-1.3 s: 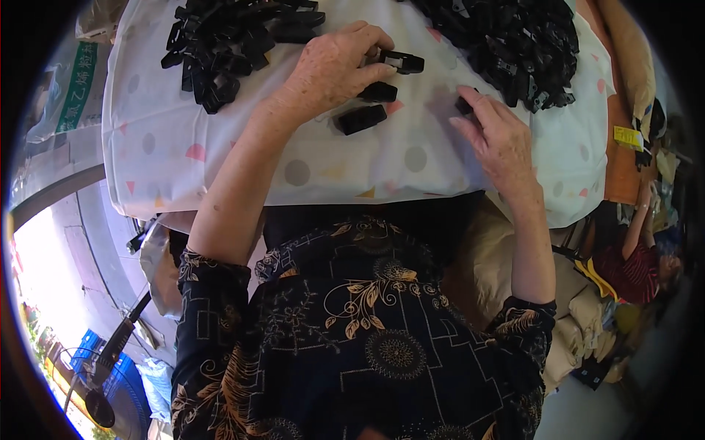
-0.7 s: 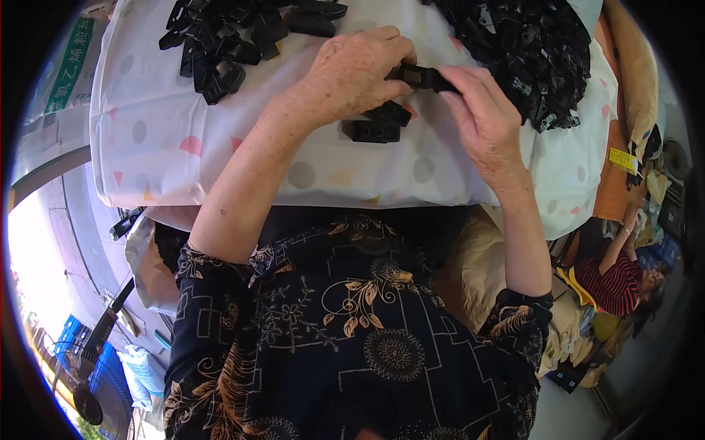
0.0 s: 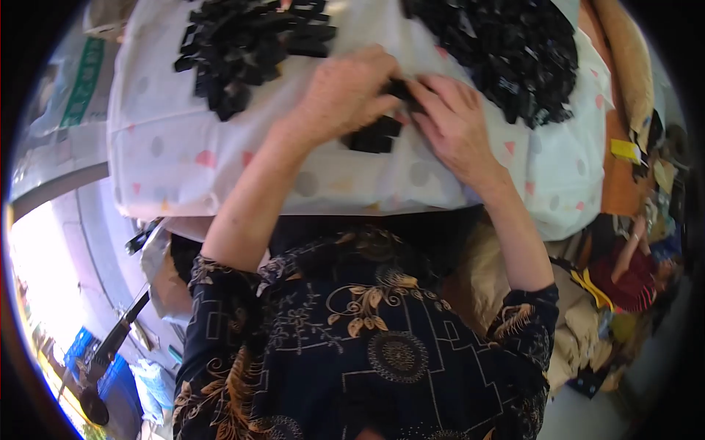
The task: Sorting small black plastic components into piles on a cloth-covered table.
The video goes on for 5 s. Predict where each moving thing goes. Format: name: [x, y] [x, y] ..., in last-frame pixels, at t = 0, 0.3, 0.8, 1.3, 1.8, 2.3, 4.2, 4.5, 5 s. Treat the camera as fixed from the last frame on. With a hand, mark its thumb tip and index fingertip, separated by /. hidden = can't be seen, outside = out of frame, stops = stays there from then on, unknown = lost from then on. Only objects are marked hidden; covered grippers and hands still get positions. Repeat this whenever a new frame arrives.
black plastic buckle: [401, 90] [415, 107] stops
black plastic buckle: hidden [321, 39] [403, 67] [395, 75] [388, 61] [388, 61] [396, 103] stops
small black plastic insert: hidden hidden [480, 95] [443, 73] [416, 56] hidden hidden hidden hidden
black plastic buckle: hidden hidden [327, 31] [327, 31] [327, 31] [327, 31] [385, 53] [385, 55] [383, 65]
left hand: [389, 98]/[388, 75] [316, 53]/[320, 35] [381, 58]/[380, 49] [383, 74]/[386, 57] [393, 74]/[392, 49] [388, 74]/[388, 52] [378, 62]/[380, 41] [380, 67]/[383, 44] [379, 73]/[380, 52]
right hand: [424, 113]/[417, 85] [496, 105]/[499, 87] [494, 116]/[491, 96] [453, 86]/[450, 66] [429, 67]/[423, 49] [421, 78]/[404, 58] [422, 59]/[416, 41] [413, 63]/[402, 48] [416, 80]/[394, 57]

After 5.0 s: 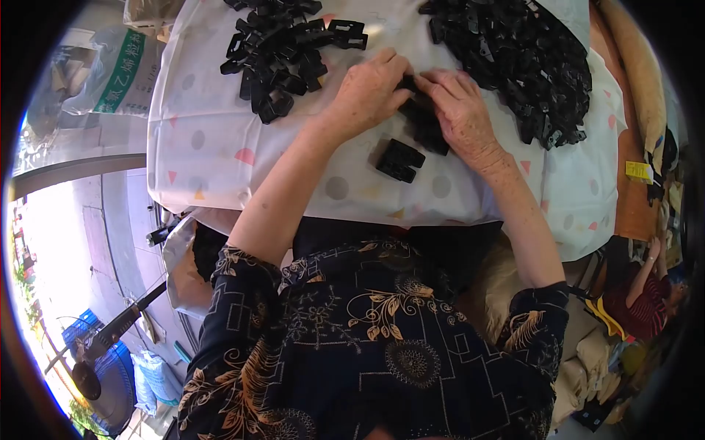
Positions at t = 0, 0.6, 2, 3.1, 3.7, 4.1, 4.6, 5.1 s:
black plastic buckle: [409, 85] [414, 99] [414, 99] [414, 99] [414, 99] [414, 99] hidden hidden
black plastic buckle: [349, 41] [377, 44] [407, 71] [418, 77] [418, 77] [418, 77] [413, 105] [471, 95]
black plastic buckle: [346, 27] [346, 27] [346, 27] [386, 43] [375, 40] [383, 35] [413, 89] [464, 80]
small black plastic insert: hidden hidden hidden [426, 26] [393, 41] hidden hidden hidden
left hand: [405, 93]/[407, 73] [370, 53]/[363, 46] [405, 85]/[408, 62] [375, 48]/[376, 30] [372, 52]/[365, 40] [381, 57]/[372, 34] [433, 160]/[437, 122] [427, 143]/[440, 128]
right hand: [439, 100]/[419, 79] [510, 123]/[521, 112] [440, 85]/[424, 67] [429, 40]/[422, 18] [416, 50]/[390, 34] [403, 43]/[383, 27] [432, 97]/[397, 74] [457, 95]/[453, 71]

